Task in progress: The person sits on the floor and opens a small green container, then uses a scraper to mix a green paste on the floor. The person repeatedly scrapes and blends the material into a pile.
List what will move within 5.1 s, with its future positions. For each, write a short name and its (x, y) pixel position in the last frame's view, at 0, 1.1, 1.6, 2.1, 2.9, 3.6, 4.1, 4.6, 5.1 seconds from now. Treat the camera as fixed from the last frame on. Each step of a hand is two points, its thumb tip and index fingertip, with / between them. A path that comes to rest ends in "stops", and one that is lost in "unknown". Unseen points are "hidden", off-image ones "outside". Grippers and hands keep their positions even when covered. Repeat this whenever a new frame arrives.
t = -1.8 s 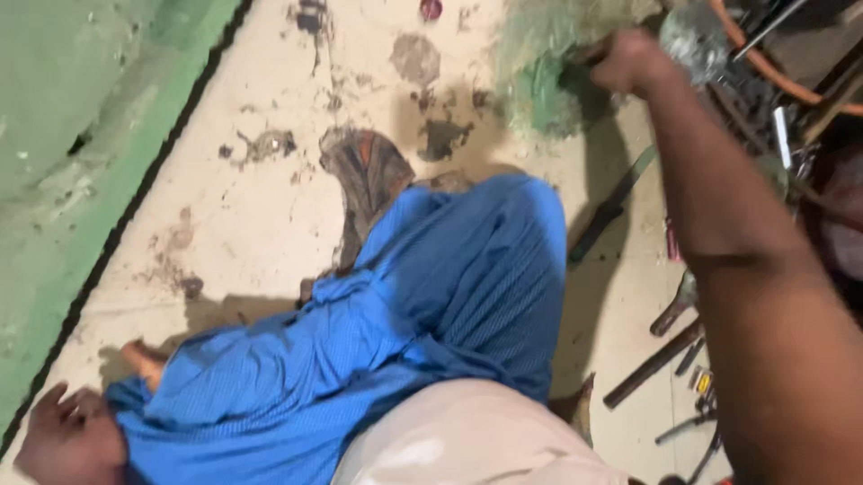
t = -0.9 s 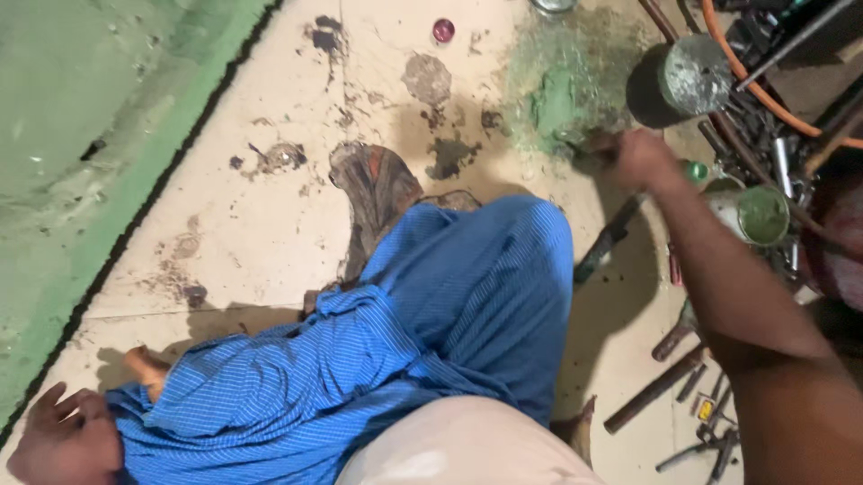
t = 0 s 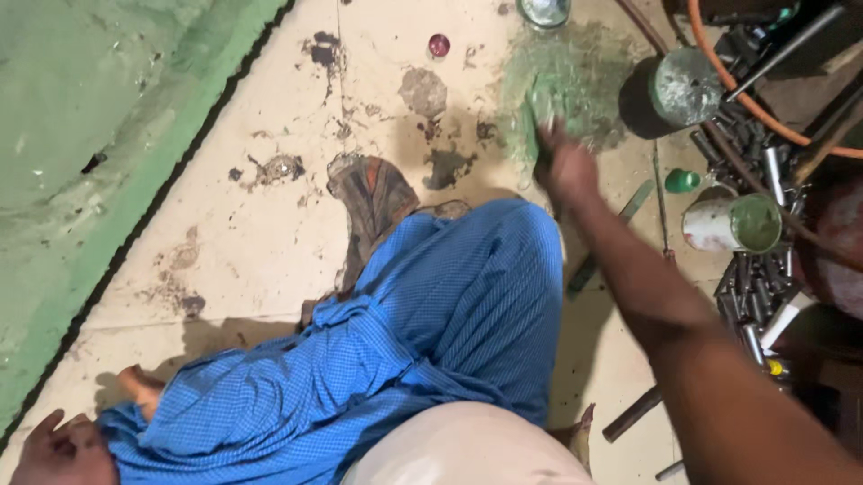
small flat metal scraper: (545, 115) (568, 84) (569, 70) (575, 126) (568, 89) (557, 128) (552, 84) (574, 79) (585, 99)
left hand: (88, 414)/(74, 419) (81, 417)/(67, 409) (89, 416)/(74, 410) (91, 417)/(71, 417) (95, 378)/(70, 375) (184, 287)/(168, 258) (373, 244)/(342, 166) (365, 239)/(341, 161) (370, 238)/(341, 158)
right hand: (557, 153)/(555, 122) (574, 129)/(579, 100) (588, 105)/(577, 80) (590, 148)/(574, 133) (590, 109)/(582, 87) (556, 159)/(564, 113) (576, 99)/(566, 83) (572, 109)/(570, 86) (591, 119)/(602, 111)

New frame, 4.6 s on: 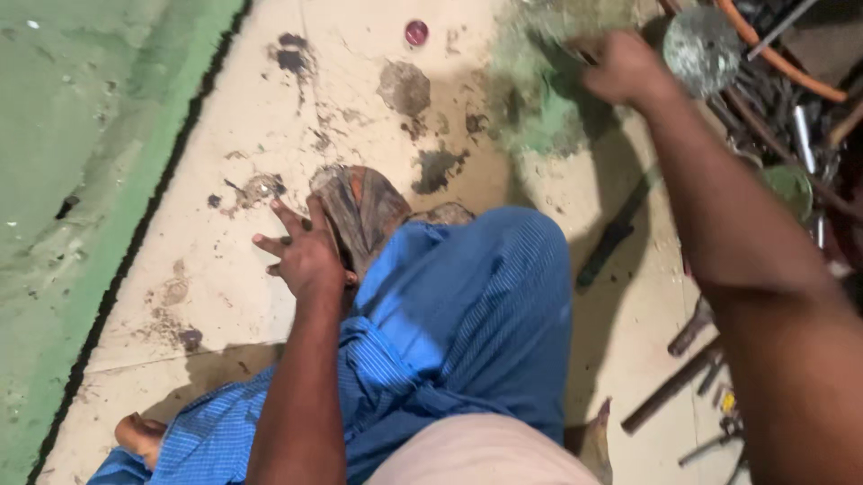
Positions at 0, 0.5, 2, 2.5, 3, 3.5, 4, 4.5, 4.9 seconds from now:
small flat metal scraper: (561, 54) (576, 73) (596, 99) (566, 104) (563, 166) (532, 91) (519, 97) (555, 66) (564, 130)
left hand: (341, 261)/(303, 181) (346, 260)/(302, 177) (340, 258)/(305, 180) (338, 257)/(296, 175) (326, 247)/(302, 186) (327, 269)/(297, 197) (328, 267)/(293, 193) (323, 250)/(298, 186) (341, 277)/(296, 190)
right hand: (561, 91)/(558, 61) (585, 97)/(597, 86) (610, 119)/(610, 111) (604, 105)/(597, 92) (573, 154)/(558, 120) (557, 120)/(538, 103) (527, 145)/(530, 96) (588, 84)/(569, 55) (573, 143)/(566, 134)

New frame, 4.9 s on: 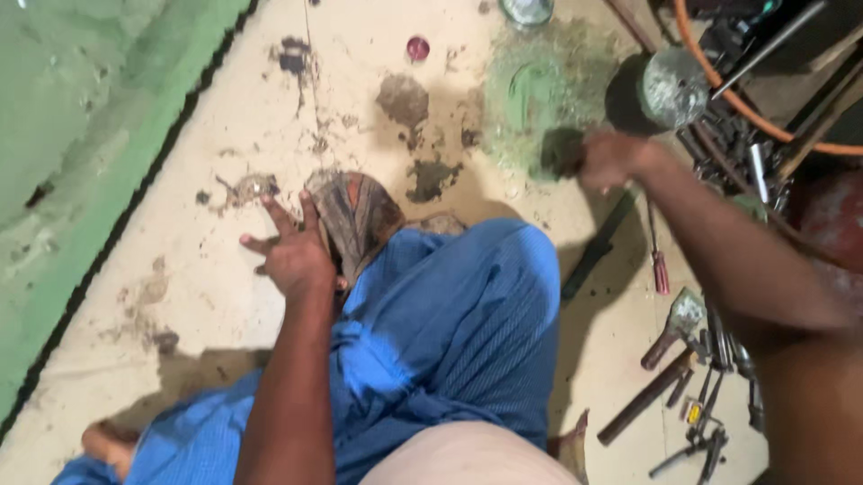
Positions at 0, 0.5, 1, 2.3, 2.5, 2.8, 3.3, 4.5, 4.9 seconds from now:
small flat metal scraper: (562, 151) (532, 162) (533, 84) (551, 148) (561, 91) (547, 134) (539, 83) (560, 89) (550, 82)
right hand: (570, 163)/(564, 155) (540, 174)/(539, 135) (558, 127)/(545, 103) (577, 155)/(573, 139) (561, 127)/(560, 97) (549, 171)/(549, 128) (548, 123)/(538, 103) (575, 126)/(570, 111) (575, 112)/(573, 104)

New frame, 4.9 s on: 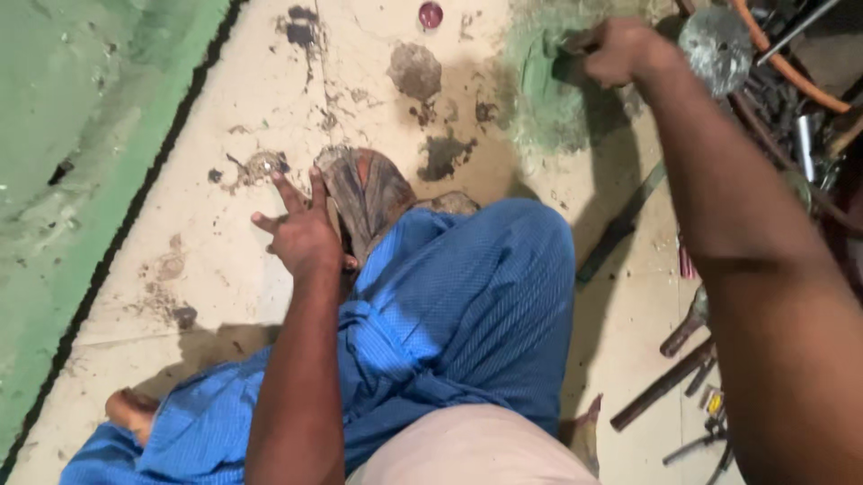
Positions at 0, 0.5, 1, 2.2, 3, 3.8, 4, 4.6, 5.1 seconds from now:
small flat metal scraper: (568, 57) (591, 79) (602, 133) (585, 146) (567, 68) (552, 102) (558, 129) (582, 129) (581, 137)
right hand: (593, 91)/(592, 81) (595, 108)/(584, 86) (595, 134)/(590, 102) (589, 148)/(583, 116) (568, 105)/(574, 61) (571, 117)/(548, 98) (579, 146)/(553, 136) (586, 145)/(581, 115) (604, 133)/(581, 119)

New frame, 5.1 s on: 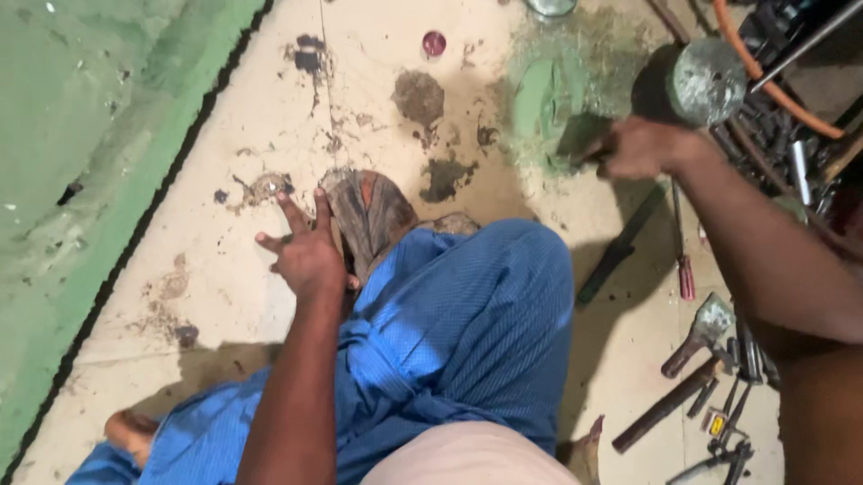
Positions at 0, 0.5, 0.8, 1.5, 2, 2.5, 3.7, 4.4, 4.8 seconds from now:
small flat metal scraper: (581, 144) (558, 130) (572, 40) (574, 54) (569, 56) (582, 82) (572, 103) (593, 50) (574, 142)
left hand: (353, 279)/(318, 182) (352, 274)/(317, 180) (342, 264)/(314, 176) (349, 275)/(312, 178) (331, 256)/(302, 175) (344, 273)/(308, 182) (346, 271)/(310, 180) (341, 263)/(312, 179) (347, 274)/(314, 182)
right hand: (604, 140)/(582, 126) (588, 144)/(561, 125) (583, 97)/(582, 59) (596, 87)/(601, 67) (583, 103)/(580, 63) (586, 113)/(583, 91) (580, 130)/(572, 116) (601, 95)/(599, 68) (602, 153)/(583, 137)

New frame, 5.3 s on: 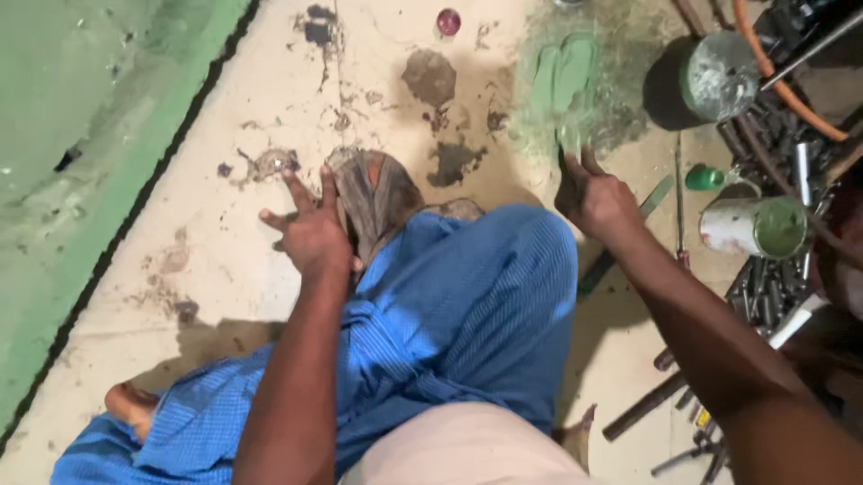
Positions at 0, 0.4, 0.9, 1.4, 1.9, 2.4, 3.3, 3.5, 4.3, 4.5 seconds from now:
small flat metal scraper: (570, 148) (587, 64) (599, 64) (610, 99) (586, 144) (566, 170) (594, 83) (577, 158) (596, 131) (597, 86)
left hand: (363, 267)/(335, 175) (357, 267)/(337, 179) (362, 267)/(337, 177) (360, 255)/(343, 176) (355, 246)/(343, 172) (372, 264)/(344, 170) (370, 263)/(345, 170) (367, 261)/(342, 170) (368, 266)/(342, 171) (371, 267)/(347, 176)
right hand: (581, 182)/(577, 144) (600, 90)/(594, 64) (594, 113)/(596, 74) (612, 123)/(615, 100) (613, 160)/(586, 148) (579, 195)/(574, 154) (600, 131)/(605, 85) (585, 193)/(586, 155) (609, 153)/(592, 138) (596, 147)/(596, 102)

